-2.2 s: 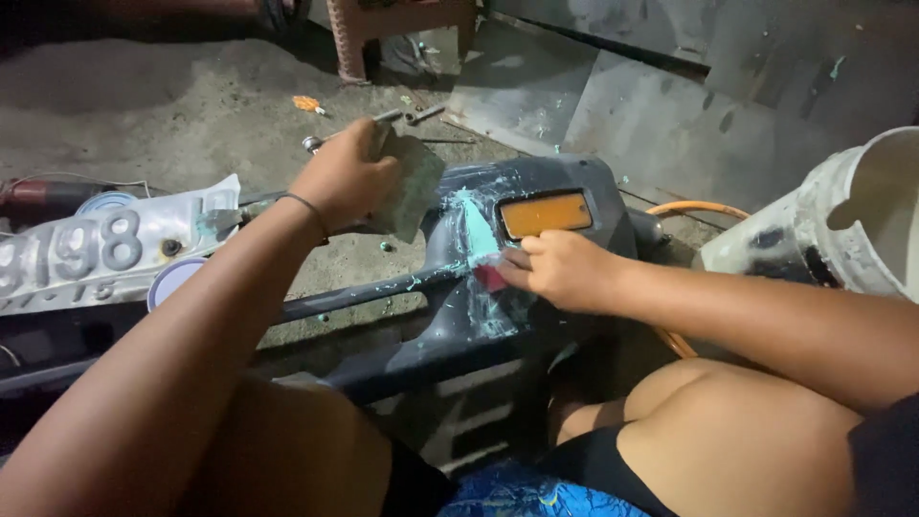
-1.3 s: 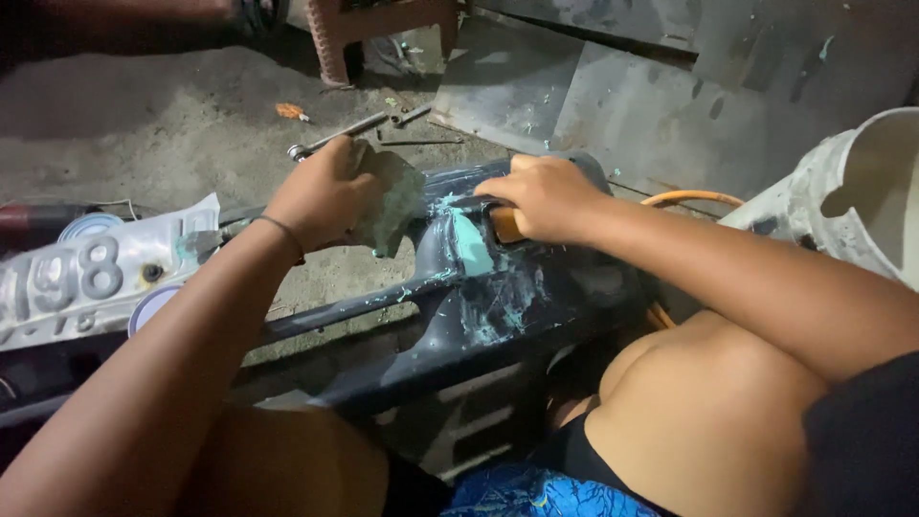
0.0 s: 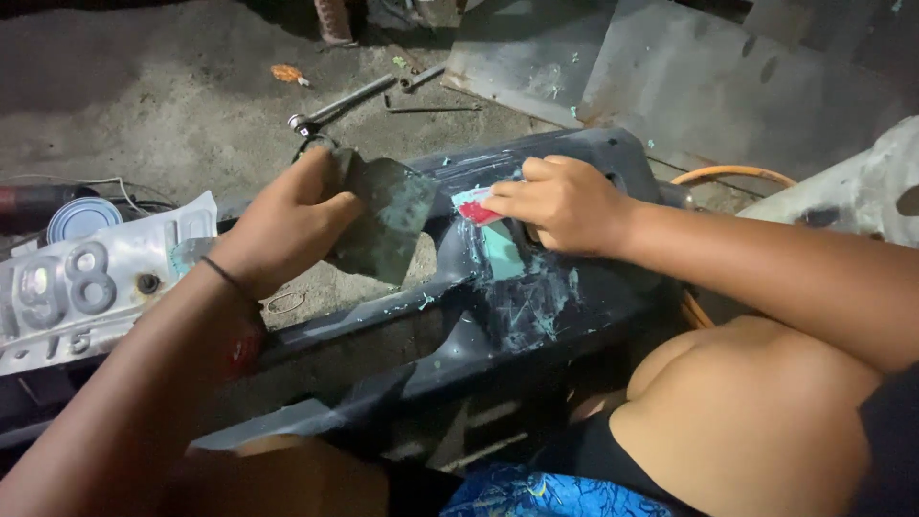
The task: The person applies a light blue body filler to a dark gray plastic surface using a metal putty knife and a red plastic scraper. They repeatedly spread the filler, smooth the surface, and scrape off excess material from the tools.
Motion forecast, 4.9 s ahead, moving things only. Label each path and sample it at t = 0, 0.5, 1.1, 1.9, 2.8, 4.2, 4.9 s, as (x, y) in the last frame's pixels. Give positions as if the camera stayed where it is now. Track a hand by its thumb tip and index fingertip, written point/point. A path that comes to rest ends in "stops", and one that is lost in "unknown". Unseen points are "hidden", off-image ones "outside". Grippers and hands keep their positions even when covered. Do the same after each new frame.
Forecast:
metal putty knife: (383, 218) (388, 222) (405, 226) (408, 241) (408, 245) (405, 266) (407, 264)
red plastic scraper: (480, 210) (484, 233) (503, 278) (527, 346) (533, 187) (500, 155) (484, 164)
left hand: (349, 201)/(354, 173) (361, 201)/(346, 156) (378, 213)/(380, 176) (378, 241)/(378, 194) (384, 232)/(384, 196) (376, 257)/(361, 254) (379, 253)/(375, 246)
right hand: (518, 201)/(488, 206) (523, 221)/(499, 227) (538, 283)/(515, 274) (568, 359)/(536, 343) (539, 192)/(512, 147) (503, 142)/(482, 128) (495, 152)/(472, 152)

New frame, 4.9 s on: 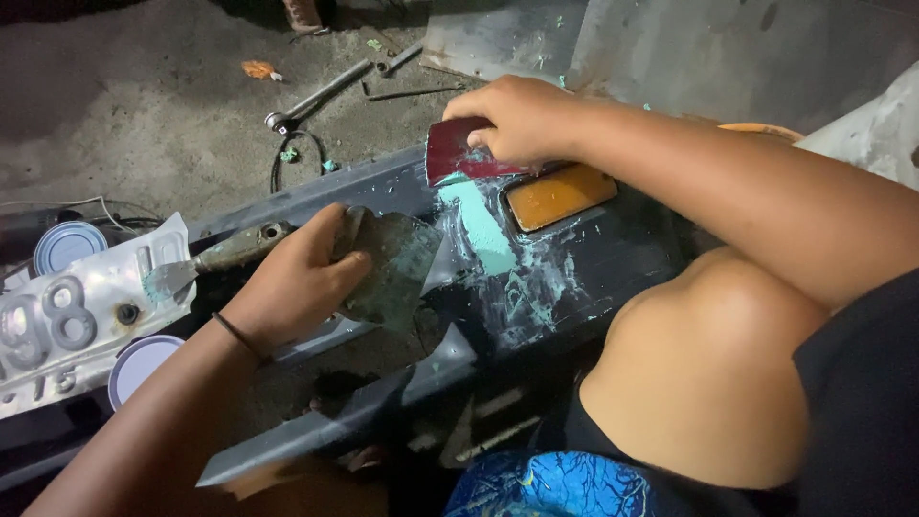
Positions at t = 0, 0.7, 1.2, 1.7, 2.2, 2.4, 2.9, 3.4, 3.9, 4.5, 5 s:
red plastic scraper: (465, 152) (456, 160) (452, 164) (457, 164) (458, 169) (460, 172) (465, 178) (470, 187) (477, 200) (482, 213) (488, 221)
left hand: (362, 259)/(357, 252) (364, 260)/(350, 257) (362, 263)/(352, 256) (360, 261)/(344, 257) (359, 258)/(350, 253) (361, 258)/(364, 242) (362, 262)/(346, 257) (367, 260)/(355, 255) (360, 260)/(357, 225) (361, 267)/(367, 234) (355, 272)/(360, 233)
right hand: (475, 138)/(451, 141) (493, 137)/(444, 156) (492, 137)/(449, 157) (498, 138)/(445, 159) (498, 145)/(448, 162) (497, 149)/(446, 158) (503, 159)/(451, 164) (492, 176)/(461, 178) (509, 188)/(455, 179) (505, 199)/(460, 190) (505, 209)/(464, 198)

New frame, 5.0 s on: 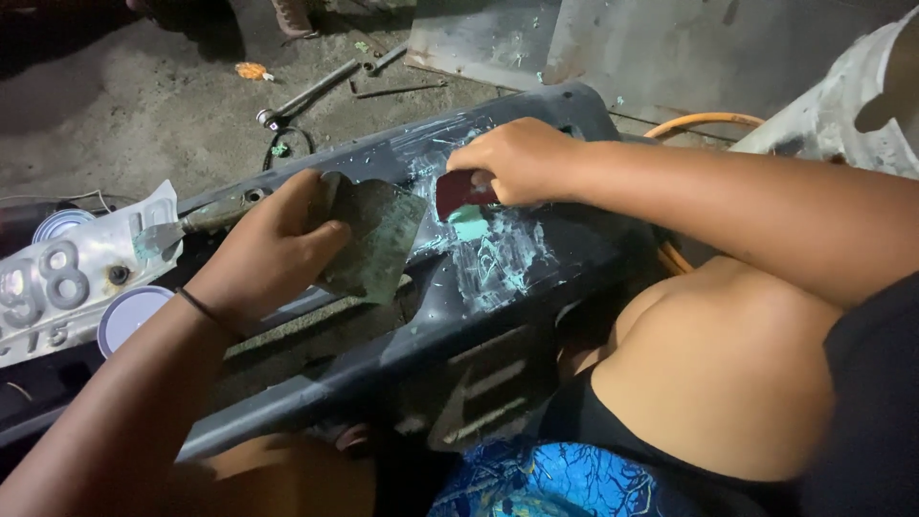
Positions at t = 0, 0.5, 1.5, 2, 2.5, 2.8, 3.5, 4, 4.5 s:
metal putty knife: (373, 237) (374, 238) (375, 238) (351, 153) (324, 99) (315, 93) (269, 35) (292, 103) (312, 137)
red plastic scraper: (464, 192) (468, 195) (482, 222) (484, 102) (415, 89) (409, 88) (399, 165) (441, 141) (479, 108)
left hand: (334, 231)/(340, 198) (339, 228)/(343, 203) (332, 230)/(339, 204) (326, 163)/(311, 166) (296, 126)/(270, 136) (286, 122)/(261, 128) (242, 82)/(238, 42) (268, 116)/(252, 101) (288, 136)/(274, 108)
right hand: (479, 180)/(441, 171) (484, 183)/(448, 173) (494, 206)/(455, 210) (490, 99)/(499, 73) (432, 115)/(409, 50) (427, 126)/(415, 62) (431, 197)/(354, 158) (459, 151)/(436, 129) (474, 112)/(481, 67)

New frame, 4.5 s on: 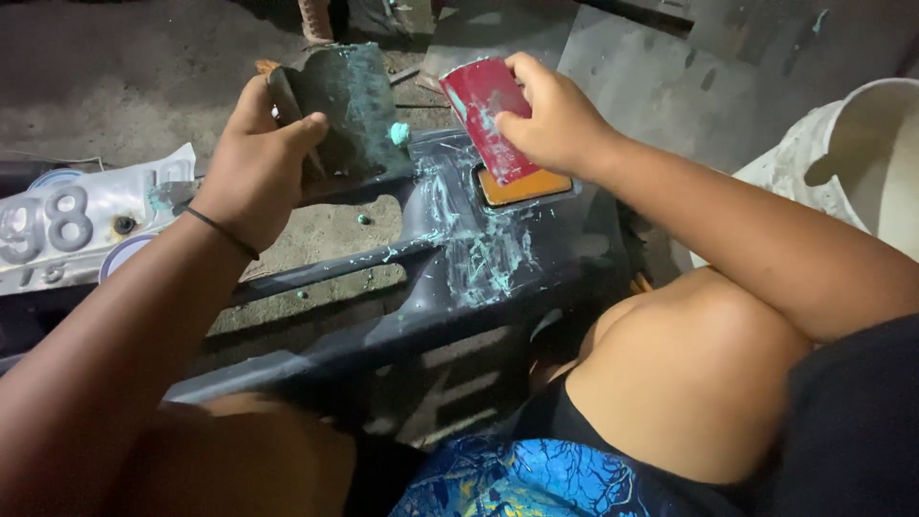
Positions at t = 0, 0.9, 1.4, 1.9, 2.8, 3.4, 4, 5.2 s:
metal putty knife: (342, 118) (343, 65) (330, 51) (323, 17) (417, 117) (421, 119) (375, 63) (337, 106)
red plastic scraper: (490, 116) (429, 59) (421, 59) (431, 117) (497, 115) (498, 141) (482, 64) (418, 92)
left hand: (322, 112)/(312, 87) (323, 80)/(312, 72) (304, 72)/(298, 70) (305, 46)/(288, 26) (396, 115)/(391, 108) (410, 113)/(399, 114) (359, 71)/(338, 51) (316, 120)/(303, 95)
right hand: (486, 118)/(495, 83) (430, 81)/(429, 91) (436, 86)/(427, 74) (438, 138)/(421, 119) (505, 114)/(503, 76) (506, 133)/(483, 109) (497, 81)/(506, 52) (432, 87)/(417, 59)

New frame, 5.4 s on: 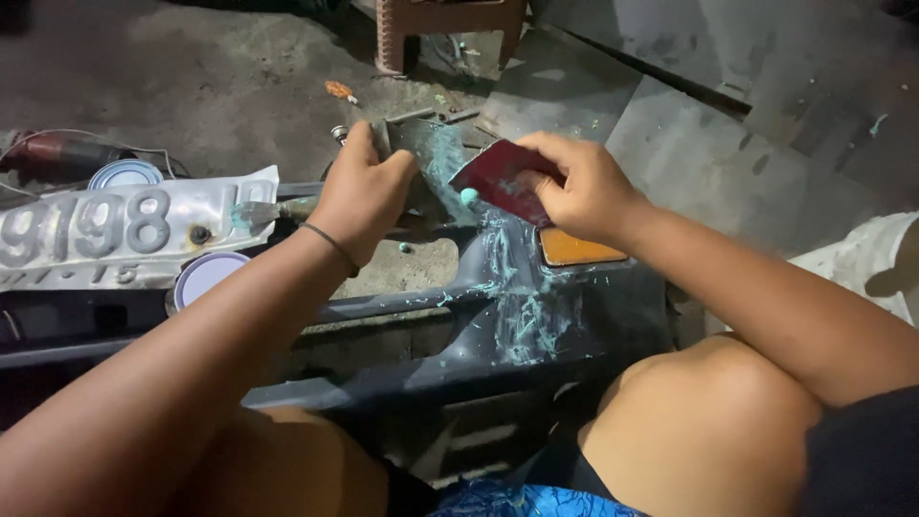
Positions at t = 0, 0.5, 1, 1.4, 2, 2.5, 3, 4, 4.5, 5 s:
metal putty knife: (428, 169) (417, 148) (462, 140) (448, 124) (421, 142) (434, 147) (433, 124) (406, 121) (427, 126) (434, 110)
red plastic scraper: (505, 180) (548, 188) (551, 199) (584, 162) (523, 179) (517, 186) (582, 156) (535, 241) (518, 163) (561, 124)
left hand: (418, 168)/(404, 157) (403, 150)/(384, 132) (436, 139)/(418, 142) (422, 128)/(409, 105) (398, 137)/(386, 120) (412, 146)/(396, 140) (406, 134)/(396, 100) (388, 132)/(362, 100) (403, 141)/(386, 125) (408, 121)/(391, 101)
right hand: (522, 176)/(502, 158) (564, 180)/(551, 168) (561, 220)/(570, 213) (608, 162)/(602, 128) (541, 177)/(524, 162) (523, 195)/(517, 183) (590, 164)/(596, 128) (563, 238)/(530, 234) (526, 183)/(532, 175) (583, 138)/(575, 96)

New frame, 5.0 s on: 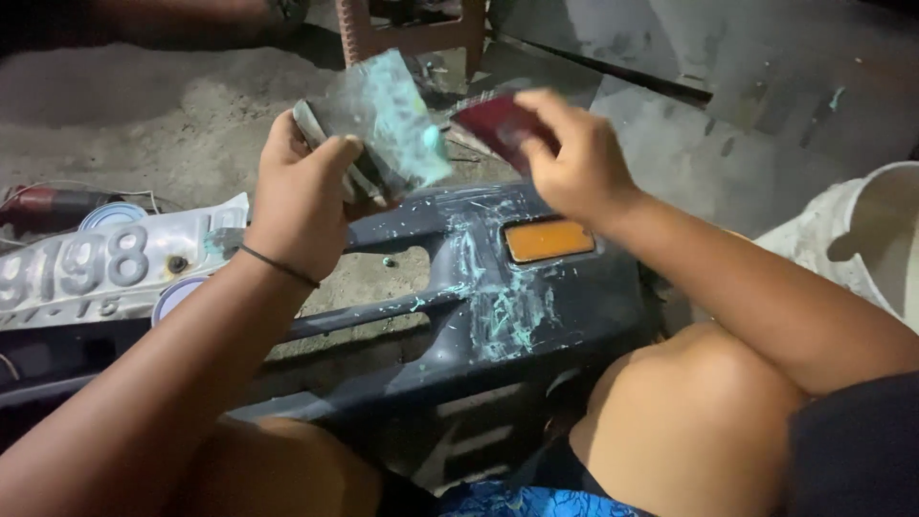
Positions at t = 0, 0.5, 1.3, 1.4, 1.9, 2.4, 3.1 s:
metal putty knife: (378, 126) (418, 178) (387, 135) (385, 129) (373, 122) (416, 185) (398, 135)
red plastic scraper: (503, 128) (511, 184) (476, 163) (466, 162) (483, 142) (493, 186) (497, 216)
left hand: (353, 139)/(337, 122) (399, 180)/(388, 150) (369, 147)/(346, 137) (357, 142)/(338, 133) (347, 135)/(329, 104) (405, 183)/(399, 164) (380, 136)/(366, 111)
right hand: (525, 139)/(511, 101) (525, 178)/(498, 163) (490, 178)/(489, 162) (476, 187)/(477, 165) (504, 148)/(500, 110) (510, 181)/(489, 150) (500, 216)/(484, 175)

